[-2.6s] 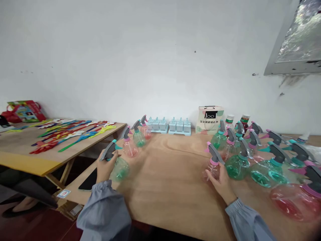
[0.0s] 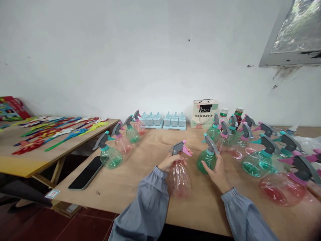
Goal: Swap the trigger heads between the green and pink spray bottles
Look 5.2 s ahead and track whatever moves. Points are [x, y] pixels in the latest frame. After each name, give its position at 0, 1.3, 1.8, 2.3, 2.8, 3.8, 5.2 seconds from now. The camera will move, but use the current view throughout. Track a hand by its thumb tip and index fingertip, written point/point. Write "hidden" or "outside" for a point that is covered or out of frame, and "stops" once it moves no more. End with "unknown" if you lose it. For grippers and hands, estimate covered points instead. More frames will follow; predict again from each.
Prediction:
pink spray bottle: [179, 174] [155, 154] [147, 146] [148, 139] [150, 126] stops
green spray bottle: [207, 159] [207, 159] [206, 160] [206, 159] [207, 160] [182, 164] [181, 174]
pink spray bottle: [222, 141] [222, 141] [222, 141] [222, 141] [222, 141] [222, 141] [208, 152]
left hand: [184, 159]/[189, 152] [159, 140]/[158, 136] [152, 135]/[144, 128] [150, 144]/[143, 138] [153, 130]/[145, 127] [191, 156]/[182, 140] [180, 154]/[183, 149]
right hand: [203, 161]/[212, 150] [203, 161]/[212, 151] [203, 162]/[210, 152] [203, 162]/[210, 153] [203, 162]/[211, 153] [185, 171]/[187, 154] [200, 157]/[215, 148]

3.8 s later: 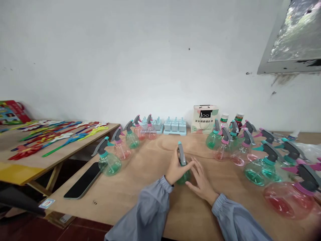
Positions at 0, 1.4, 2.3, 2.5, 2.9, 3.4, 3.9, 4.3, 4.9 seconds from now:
green spray bottle: [183, 171] [180, 183] [182, 184] [182, 185] [182, 184] [178, 181] [147, 156] [147, 154] [144, 139]
pink spray bottle: [222, 148] [209, 158] [207, 161] stops
left hand: [192, 162]/[182, 145] [181, 161]/[184, 155] [179, 162]/[182, 157] [177, 162]/[178, 160] [178, 161]/[180, 159] [181, 157]/[180, 157] [153, 142]/[150, 141] [153, 152]/[141, 142] [147, 138]/[140, 133]
right hand: [186, 178]/[188, 161] [202, 164]/[216, 154] [200, 168]/[212, 155] stops

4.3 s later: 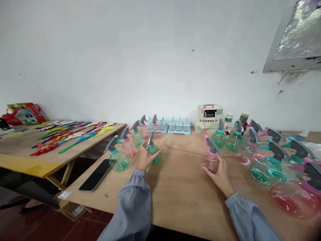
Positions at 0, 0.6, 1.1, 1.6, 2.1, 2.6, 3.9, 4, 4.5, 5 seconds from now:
green spray bottle: [153, 152] [150, 138] stops
pink spray bottle: [211, 160] [211, 160] [209, 162] [188, 167] [179, 168] [183, 178] [185, 180] [183, 181] [179, 171] [144, 152]
green spray bottle: [219, 137] [219, 137] [219, 137] [219, 137] [218, 137] [214, 162] [213, 165] stops
left hand: [159, 150]/[148, 141] [153, 138]/[146, 132] [156, 136]/[147, 133] unknown
right hand: [204, 167]/[215, 154] [205, 167]/[216, 154] [203, 168]/[215, 155] [192, 173]/[198, 159] [212, 134]/[225, 132] [211, 165]/[220, 157] [209, 167]/[218, 159] stops

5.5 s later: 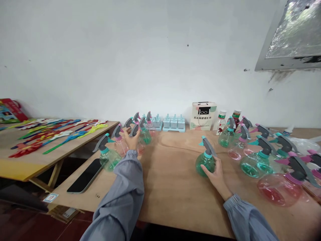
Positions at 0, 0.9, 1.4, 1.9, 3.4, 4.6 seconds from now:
green spray bottle: [206, 162] [187, 169] [179, 171] [180, 178] [181, 180] [124, 164]
pink spray bottle: [282, 186] [282, 186] [246, 176] [222, 170] [205, 161] [205, 161]
left hand: [139, 130]/[131, 128] [191, 161]/[184, 144] [183, 154]/[183, 145] [181, 155]/[186, 149] [180, 157]/[182, 155] [124, 149]/[121, 148]
right hand: [203, 164]/[210, 156] [219, 179]/[231, 165] unknown

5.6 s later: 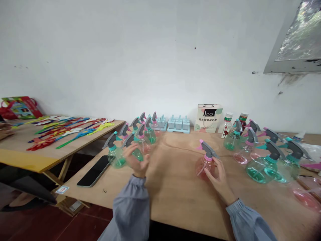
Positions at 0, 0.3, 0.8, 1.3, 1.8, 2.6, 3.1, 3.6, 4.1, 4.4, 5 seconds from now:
pink spray bottle: [207, 165] [200, 171] [183, 171] [183, 173] [185, 176] [186, 178] [186, 178] [165, 157] [164, 153] [165, 136] [165, 128]
green spray bottle: [263, 167] [263, 167] [265, 165] [225, 167] [215, 167] stops
left hand: [148, 150]/[137, 145] [207, 165]/[195, 147] [186, 150]/[186, 144] [182, 153]/[185, 148] [181, 156]/[185, 152] [182, 157]/[186, 152] [181, 155]/[183, 154] [170, 141]/[169, 138] [169, 157]/[161, 146] [169, 139]/[161, 132] [170, 130]/[161, 126]
right hand: [205, 168]/[210, 157] [200, 177]/[200, 163] [252, 159]/[292, 161] [219, 163]/[231, 159] [210, 165]/[220, 159] [212, 166]/[219, 161] stops

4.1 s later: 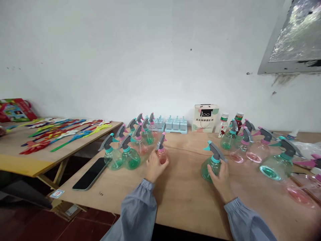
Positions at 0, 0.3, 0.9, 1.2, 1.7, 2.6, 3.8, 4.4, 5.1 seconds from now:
pink spray bottle: [161, 154] [162, 137] [163, 128] stops
green spray bottle: [212, 166] [211, 167] [212, 167] [208, 166] [184, 166] [177, 178] [178, 179] [161, 156] [158, 146]
pink spray bottle: [241, 149] [241, 149] [241, 149] [241, 149] [241, 149] [215, 161] stops
left hand: [166, 157]/[158, 147] [166, 140]/[158, 133] [167, 130]/[159, 127] [180, 138]/[175, 130] [189, 157]/[184, 142] [176, 157]/[179, 153] [177, 157]/[180, 153] [165, 144]/[165, 142] [162, 149]/[154, 143]
right hand: [209, 165]/[215, 160] [209, 165]/[215, 160] [209, 166]/[215, 161] [206, 168]/[211, 159] [228, 157]/[239, 148] [209, 161]/[218, 154] stops

